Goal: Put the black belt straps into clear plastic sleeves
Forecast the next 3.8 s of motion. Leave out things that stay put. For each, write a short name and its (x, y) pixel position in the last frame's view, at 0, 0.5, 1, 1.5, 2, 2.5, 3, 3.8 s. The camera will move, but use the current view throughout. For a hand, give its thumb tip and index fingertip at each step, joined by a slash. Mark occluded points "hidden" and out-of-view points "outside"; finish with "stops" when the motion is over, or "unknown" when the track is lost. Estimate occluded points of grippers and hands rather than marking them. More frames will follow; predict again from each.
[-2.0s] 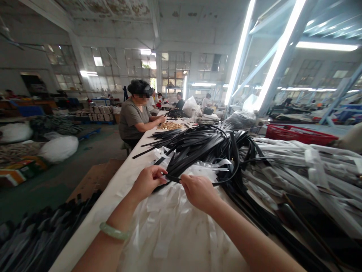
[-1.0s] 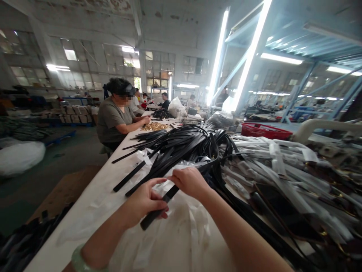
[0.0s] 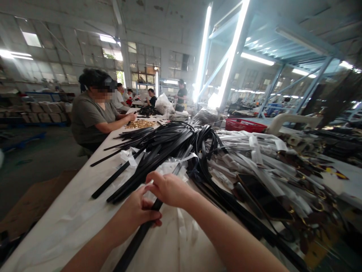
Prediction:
black belt strap: (157, 206) (159, 202) (160, 200) (164, 195) (163, 200) (158, 202) (152, 212) (134, 230)
clear plastic sleeve: (135, 243) (131, 246) (121, 257) (124, 263) (125, 264) (124, 263) (122, 264) outside
left hand: (164, 212)/(160, 188) (155, 211)/(157, 204) (160, 204)/(158, 216) (162, 201)/(163, 215) (162, 199)/(166, 213) (159, 196)/(164, 211) (158, 196)/(162, 212) (152, 191)/(156, 204)
right hand: (147, 187)/(147, 179) (158, 174)/(159, 170) (158, 176)/(159, 171) (169, 162)/(170, 157) (158, 176)/(157, 172) (155, 177)/(153, 172) (148, 188)/(144, 180) (158, 169)/(158, 179)

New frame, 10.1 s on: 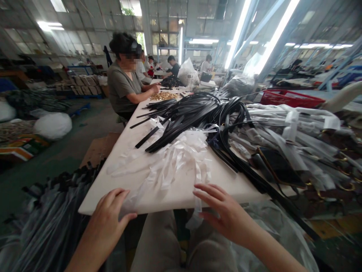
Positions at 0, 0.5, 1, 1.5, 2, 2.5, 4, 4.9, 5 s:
clear plastic sleeve: (135, 198) (135, 198) (134, 200) (139, 176) (154, 158) (160, 161) (165, 166) (149, 165) (149, 165)
clear plastic sleeve: (196, 212) (220, 200) (213, 201) (204, 203) hidden hidden hidden hidden hidden
left hand: (134, 206)/(129, 192) (136, 206)/(135, 185) (188, 199)/(190, 196) (163, 120)/(167, 126) (166, 129)/(167, 132) (170, 134)/(167, 137) (173, 142)/(165, 146) (150, 129)/(147, 131) (149, 129)/(146, 132)
right hand: (202, 212)/(192, 194) (219, 179)/(215, 178) unknown

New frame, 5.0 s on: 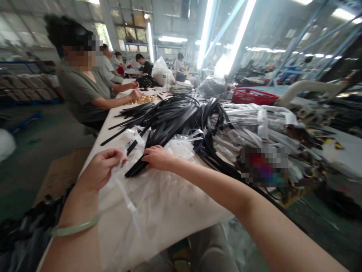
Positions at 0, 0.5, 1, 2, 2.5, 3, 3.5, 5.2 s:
clear plastic sleeve: (131, 208) (121, 225) (122, 227) (125, 226) (134, 224) (133, 222) (133, 223) (112, 229)
black belt strap: hidden (172, 139) (177, 137) (178, 137) (178, 139) (182, 136) (185, 134) (200, 130)
left hand: (125, 155)/(122, 158) (139, 170)/(135, 171) (142, 174)/(139, 174) (144, 172)/(142, 174) (163, 171)/(160, 173) (167, 171)/(163, 167) (165, 170)/(168, 175) outside
right hand: (145, 168)/(142, 163) (157, 157)/(158, 155) (155, 154)/(161, 155) (154, 156)/(162, 156) (157, 157)/(160, 162) (165, 148)/(163, 149) (170, 142)/(168, 135) (174, 150)/(184, 152)

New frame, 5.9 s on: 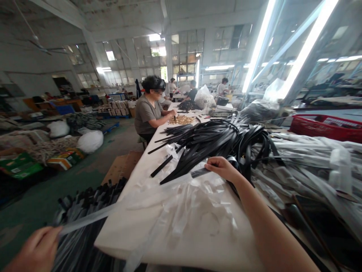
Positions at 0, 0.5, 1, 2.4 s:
clear plastic sleeve: (133, 201) (153, 210) (155, 205) (114, 210)
black belt strap: (227, 156) (215, 159) (217, 156) (214, 163)
right hand: (205, 166)/(212, 171) (187, 182)/(196, 187) (189, 170)/(196, 178) (191, 165)/(197, 175)

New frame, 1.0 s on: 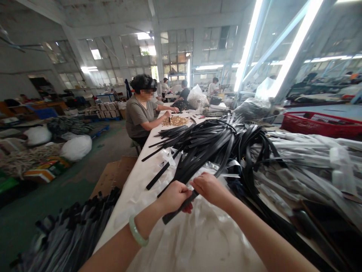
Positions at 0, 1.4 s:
clear plastic sleeve: (154, 233) (99, 252)
black belt strap: (222, 165) (219, 173)

